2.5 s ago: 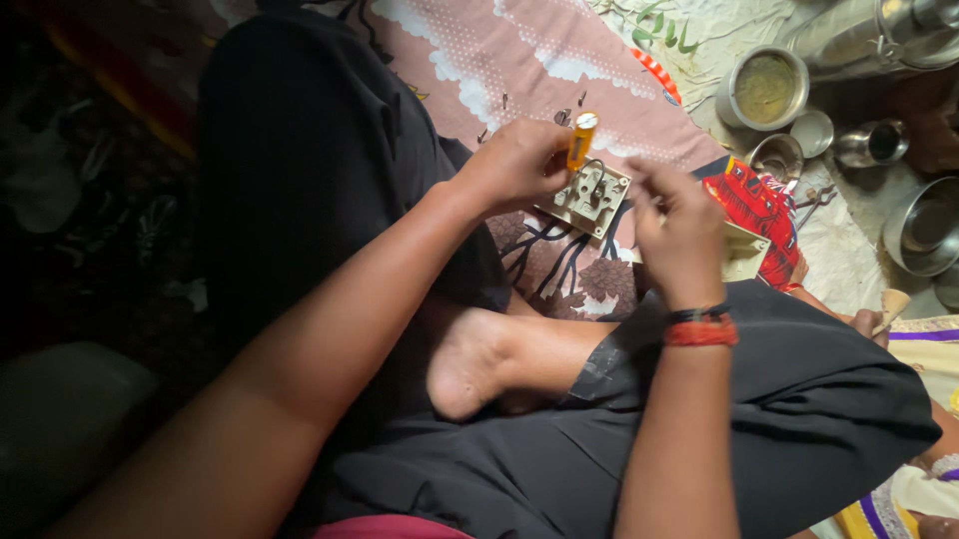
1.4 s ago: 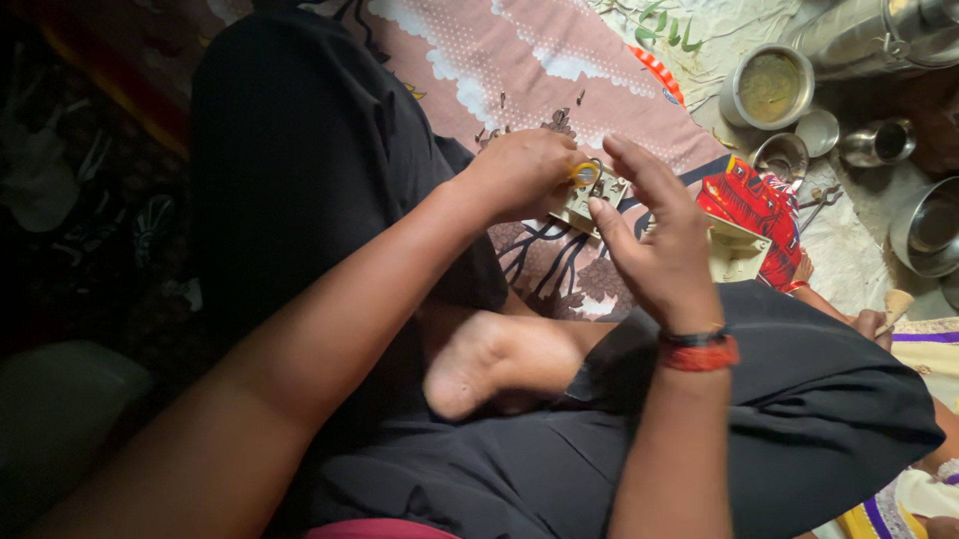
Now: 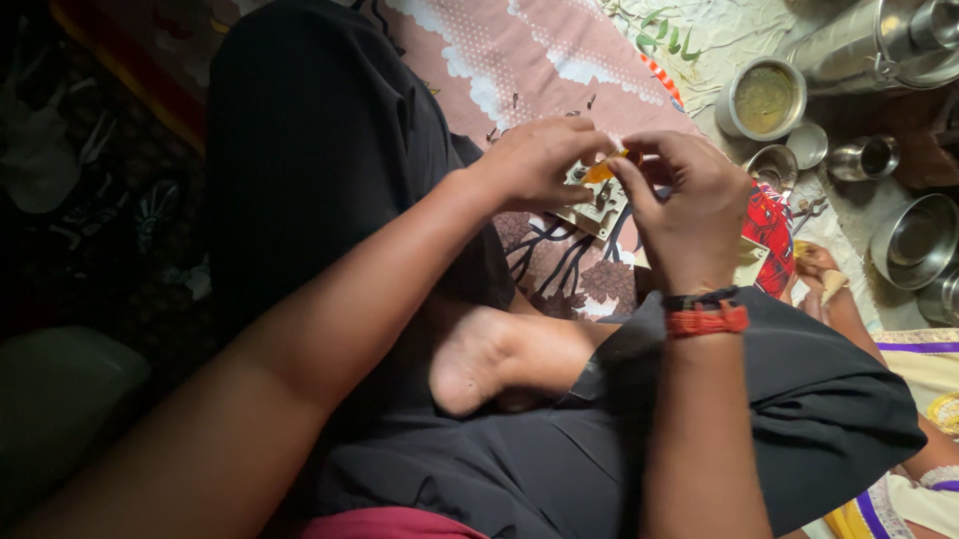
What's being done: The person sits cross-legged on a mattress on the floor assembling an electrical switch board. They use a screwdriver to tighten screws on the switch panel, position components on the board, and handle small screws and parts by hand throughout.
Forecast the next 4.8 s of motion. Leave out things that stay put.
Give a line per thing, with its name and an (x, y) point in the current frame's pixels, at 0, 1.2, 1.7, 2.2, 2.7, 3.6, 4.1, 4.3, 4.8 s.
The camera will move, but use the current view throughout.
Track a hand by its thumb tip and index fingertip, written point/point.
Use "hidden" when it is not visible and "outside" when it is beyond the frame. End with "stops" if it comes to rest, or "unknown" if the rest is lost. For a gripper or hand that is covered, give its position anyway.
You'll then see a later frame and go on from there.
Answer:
yellow screwdriver: (601, 171) (616, 166) (610, 166) (604, 167) (596, 172) (596, 164) (596, 169) (601, 167) (637, 205)
right hand: (613, 159)/(630, 142) (604, 170)/(626, 143) (598, 168)/(620, 140) (605, 158)/(623, 136) (607, 167)/(616, 140) (602, 169)/(608, 137) (601, 166)/(610, 135) (597, 163)/(617, 136) (589, 163)/(594, 137)

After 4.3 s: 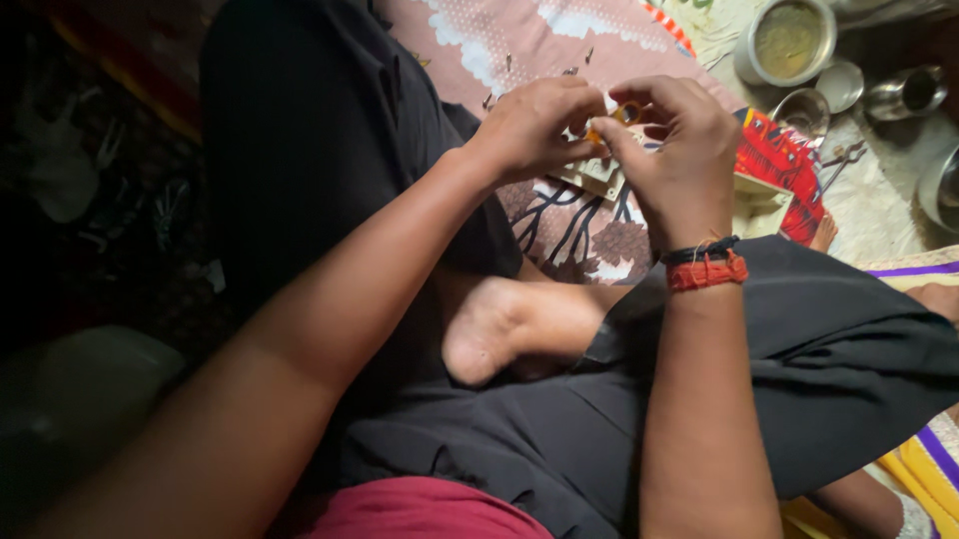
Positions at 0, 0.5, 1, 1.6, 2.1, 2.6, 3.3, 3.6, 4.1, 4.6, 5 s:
yellow screwdriver: (607, 126) (649, 164) (684, 195) (621, 229) (633, 221) (611, 237) (604, 233) (603, 233) (597, 234) (629, 147) hidden
cream switch board panel: (593, 165) (600, 161) (597, 152) (600, 154) (584, 155) (591, 164) (574, 170) (572, 168) (565, 165) (581, 161) (590, 152)
left hand: (602, 147)/(595, 117) (594, 144)/(604, 109) (581, 127)/(581, 121) (589, 130)/(583, 130) (573, 110)/(581, 100) (569, 152)/(565, 149) (561, 160)/(550, 147) (566, 162)/(558, 148) (568, 168)/(569, 152) (571, 156)/(582, 140) (559, 142)/(554, 143)
right hand: (601, 121)/(620, 91) (592, 122)/(596, 94) (767, 123)/(761, 108) (651, 150)/(658, 137) (672, 155)/(672, 143) (618, 168)/(624, 150) (609, 167)/(618, 147) (607, 169)/(616, 146) (598, 159)/(612, 144) (677, 120)/(683, 100) (617, 165)/(632, 126)

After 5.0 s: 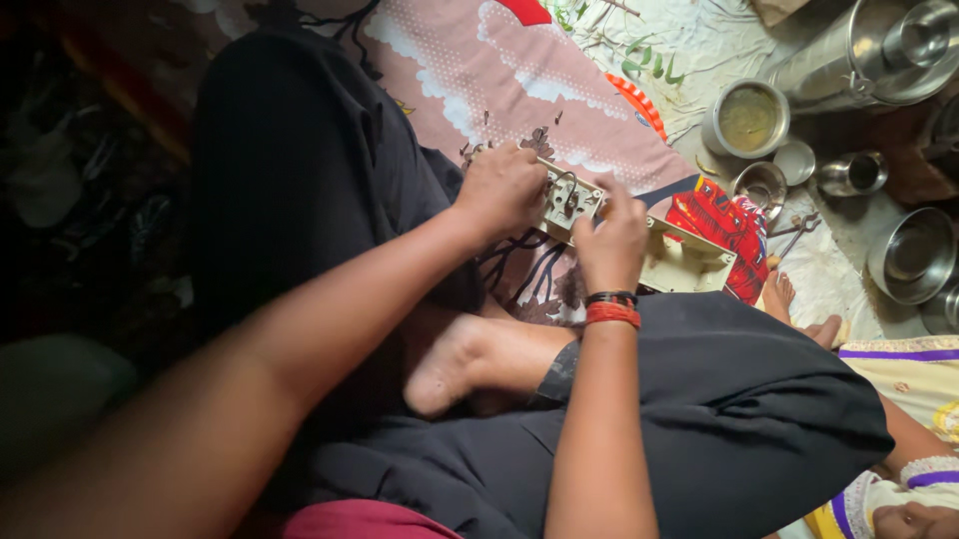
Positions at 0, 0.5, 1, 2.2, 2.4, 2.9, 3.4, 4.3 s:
yellow screwdriver: hidden hidden hidden hidden (619, 212) (555, 128) (483, 83) (455, 86)
cream switch board panel: (562, 202) (540, 184) (528, 178) (538, 192) (548, 201) (548, 201) (544, 199) (551, 205)
grey socket block: (532, 189) (532, 189) (532, 189) (532, 189) (532, 189) (532, 189) (539, 190) (574, 186)
left hand: (534, 191)/(530, 191) (529, 191)/(521, 176) (512, 180)/(507, 178) (474, 123)/(459, 126) (464, 132)/(467, 128) (521, 158)/(531, 138) (457, 87)/(459, 61) (497, 181)/(502, 182)
right hand: (587, 216)/(602, 182) (539, 205)/(563, 167) (524, 212)/(552, 163) (546, 225)/(582, 174) (584, 207)/(617, 170) (579, 166)/(635, 103) (532, 224)/(556, 172) (570, 222)/(582, 166)

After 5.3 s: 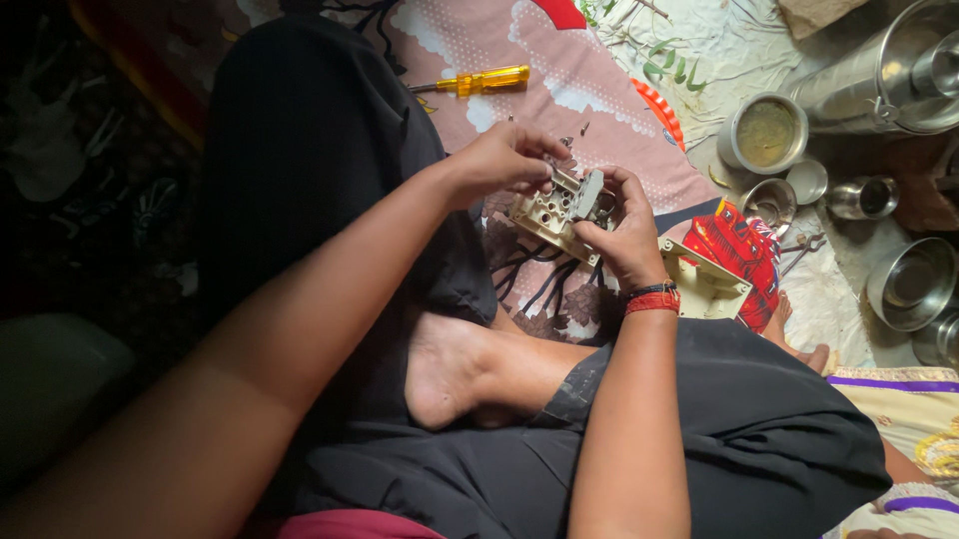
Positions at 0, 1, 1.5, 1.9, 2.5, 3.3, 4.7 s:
left hand: (550, 175)/(568, 161) (531, 197)/(553, 187) (542, 172)/(548, 161) (526, 190)/(528, 183) (540, 184)/(541, 182) (528, 186)/(536, 180) (553, 206)/(568, 163)

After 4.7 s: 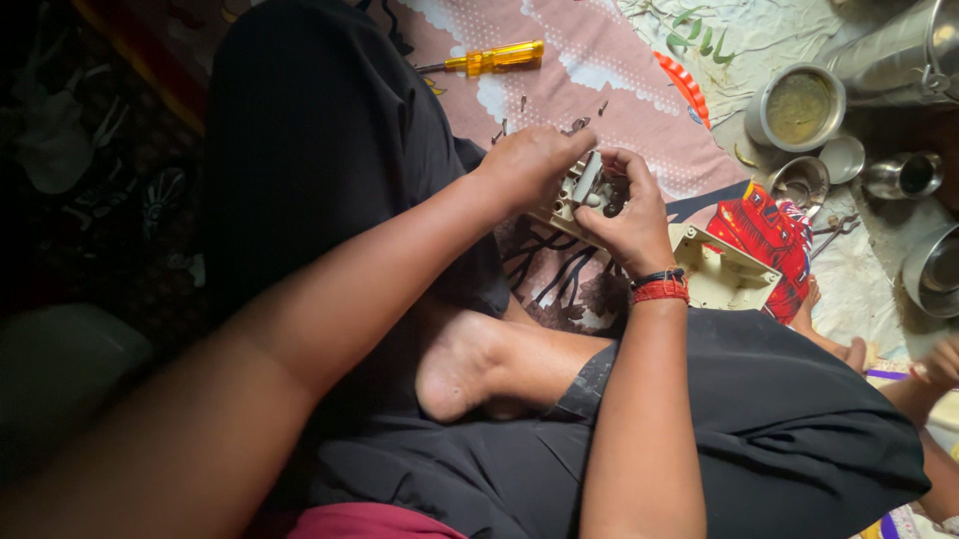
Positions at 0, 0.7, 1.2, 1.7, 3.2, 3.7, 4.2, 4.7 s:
grey socket block: (587, 177) (587, 178) (591, 176) (598, 178) (618, 183) (603, 173) (585, 190) (573, 184)
left hand: (569, 190)/(585, 144) (562, 177)/(607, 98) (564, 184)/(605, 115) (568, 176)/(584, 153) (593, 163)/(602, 132) (589, 162)/(597, 118) (590, 165)/(566, 117) (561, 161)/(563, 147)
right hand: (579, 210)/(602, 158) (577, 209)/(602, 158) (584, 210)/(606, 159) (588, 211)/(611, 160) (624, 211)/(630, 153) (592, 211)/(613, 147) (573, 213)/(595, 146) (563, 209)/(583, 167)

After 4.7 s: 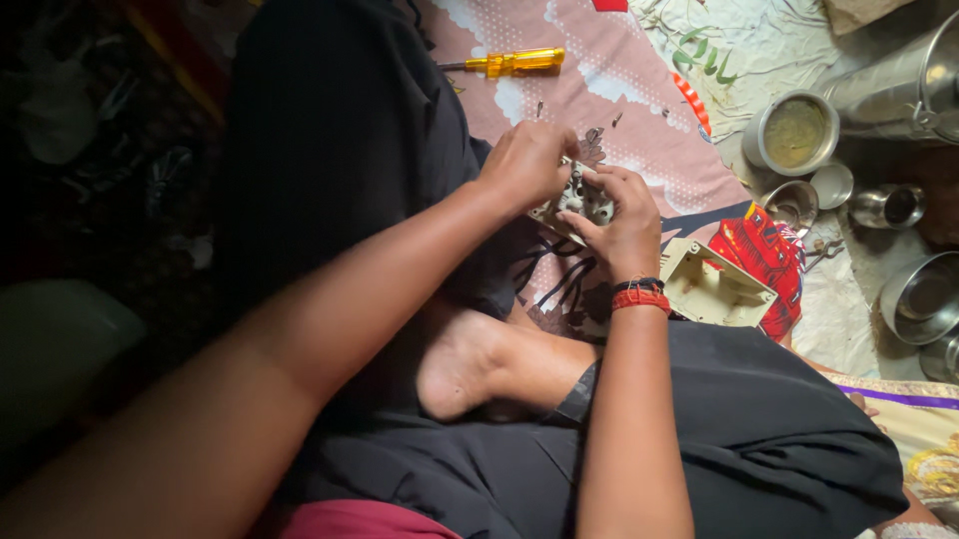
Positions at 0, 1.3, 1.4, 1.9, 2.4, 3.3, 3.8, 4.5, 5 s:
left hand: (567, 168)/(570, 154) (541, 224)/(568, 175) (553, 219)/(573, 175) (553, 224)/(569, 186) (553, 220)/(570, 181) (526, 135)/(533, 135) (528, 150)/(539, 145) (542, 169)/(546, 160) (557, 192)/(555, 187)
right hand: (565, 215)/(589, 176) (572, 247)/(608, 163) (571, 243)/(609, 165) (566, 234)/(595, 188) (572, 232)/(593, 179) (578, 236)/(593, 190) (572, 235)/(590, 169) (577, 222)/(591, 179) (584, 216)/(606, 169)

